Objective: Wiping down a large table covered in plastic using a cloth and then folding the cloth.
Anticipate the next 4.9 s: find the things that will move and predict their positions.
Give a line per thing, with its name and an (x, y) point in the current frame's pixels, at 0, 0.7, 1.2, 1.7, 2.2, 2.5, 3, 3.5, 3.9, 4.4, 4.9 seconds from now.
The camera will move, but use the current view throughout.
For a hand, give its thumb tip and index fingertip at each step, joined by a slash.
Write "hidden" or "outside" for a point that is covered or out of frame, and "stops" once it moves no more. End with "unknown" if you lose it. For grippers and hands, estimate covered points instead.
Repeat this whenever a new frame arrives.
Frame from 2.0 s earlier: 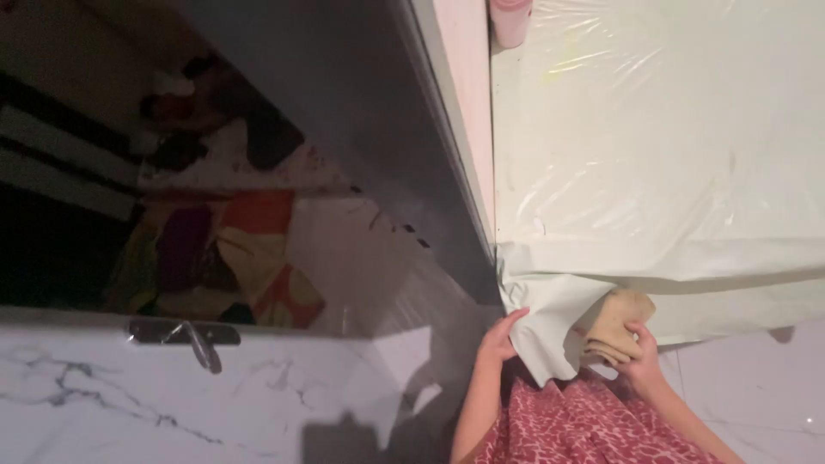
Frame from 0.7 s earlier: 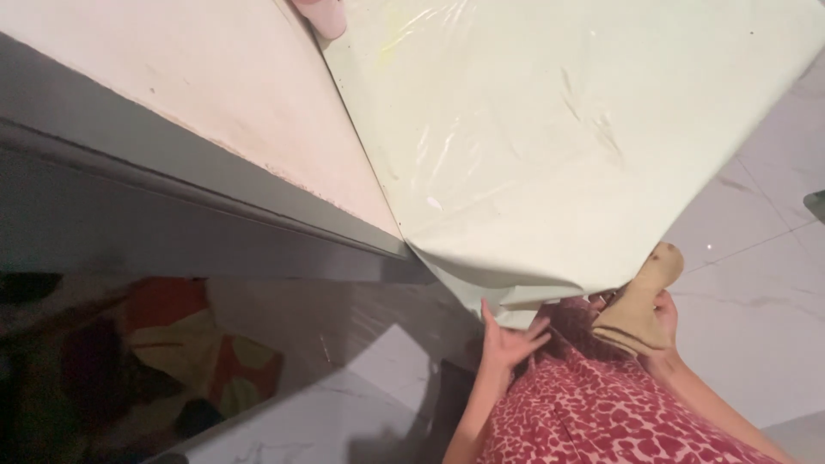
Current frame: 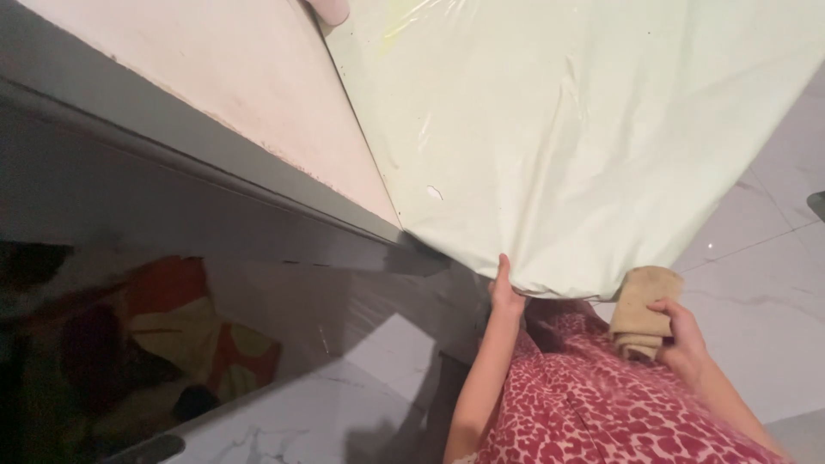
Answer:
folded tan cloth: (643, 309) (424, 184) (540, 112) (526, 145) (724, 38) (508, 160) outside (516, 191) outside (479, 178) (537, 40)
pale green plastic table cover: (554, 135) (552, 96) (555, 77) (569, 62) (563, 39) (572, 12) (546, 19) (562, 10) (550, 3) (543, 3) (536, 21)
left hand: (503, 252)/(514, 251) (511, 283)/(517, 287) (489, 275)/(504, 282) (470, 281)/(484, 292) (469, 279)/(448, 316) (413, 211)/(403, 229) (411, 216)/(400, 217) (413, 213)/(393, 217) (413, 221)/(393, 226) (414, 213)/(389, 217) (414, 222)/(410, 225)
right hand: (653, 301)/(634, 302) (445, 202)/(420, 182) (542, 137)/(541, 96) (545, 159)/(518, 149) (726, 63)/(725, 54) (532, 163)/(514, 152) (811, 39)/outside (530, 185)/(516, 180) outside (493, 175)/(479, 162) (552, 43)/(536, 21)

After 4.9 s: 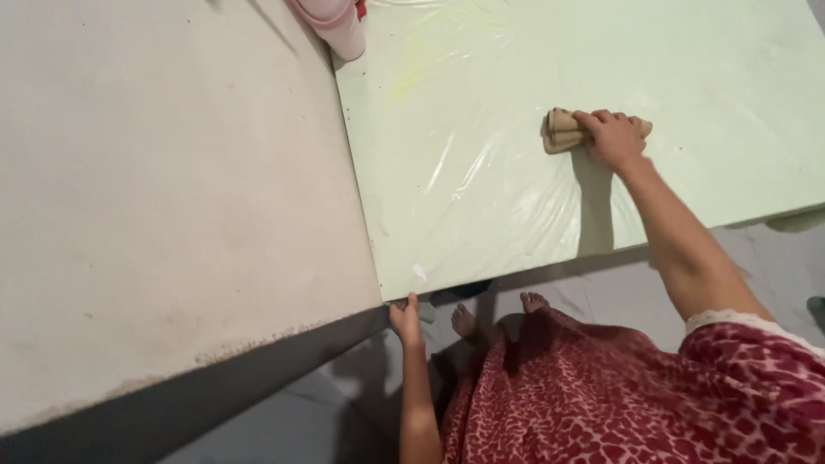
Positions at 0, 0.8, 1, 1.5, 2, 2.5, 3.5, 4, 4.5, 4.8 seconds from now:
folded tan cloth: (570, 129) (562, 120) (604, 24) (421, 233) outside (388, 187) (327, 136) (374, 233) (390, 235) (396, 267)
pale green plastic table cover: (574, 122) (547, 103) (538, 96) (517, 95) (511, 91) (503, 90) (480, 111) (520, 131) stops
left hand: (413, 287)/(408, 286) (378, 281)/(396, 276) (377, 298)/(389, 295) (377, 304)/(392, 304) (379, 316)/(391, 322) (384, 312)/(388, 319) (382, 297)/(390, 305) (383, 321)/(385, 308) (379, 439)/(408, 418) (368, 431)/(389, 410)
right hand: (585, 136)/(573, 111) (585, 141)/(573, 109) (614, 47)/(618, 27) (432, 239)/(415, 230) outside (410, 186)/(399, 170) (348, 141)/(323, 129) (391, 219)/(372, 214) (390, 238)/(383, 236) (420, 267)/(407, 258)

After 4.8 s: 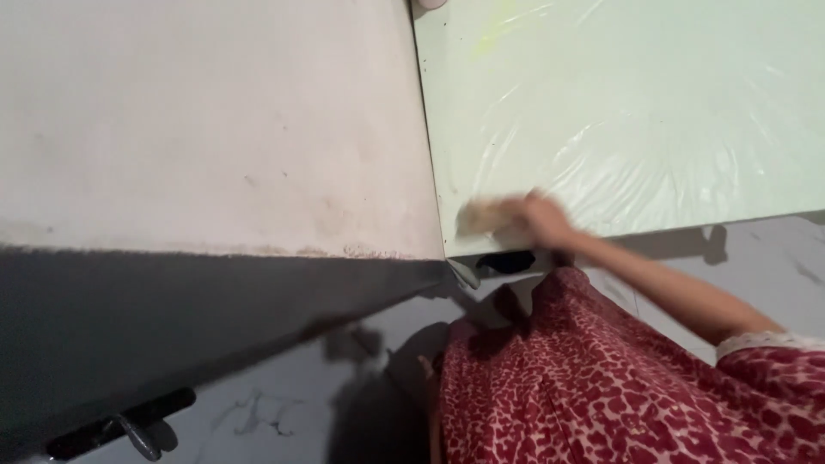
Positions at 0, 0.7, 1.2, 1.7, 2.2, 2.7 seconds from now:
folded tan cloth: (485, 215) (480, 258) outside (625, 163) outside (579, 146)
left hand: (423, 371)/(441, 357) (472, 274)/(483, 269) (601, 208)/(591, 177) (601, 231)/(574, 185) (597, 230)/(565, 180) (599, 230)/(577, 179)
right hand: (511, 219)/(497, 208) (497, 271)/(490, 242) outside (641, 172)/(636, 152) outside (599, 164)/(592, 134)

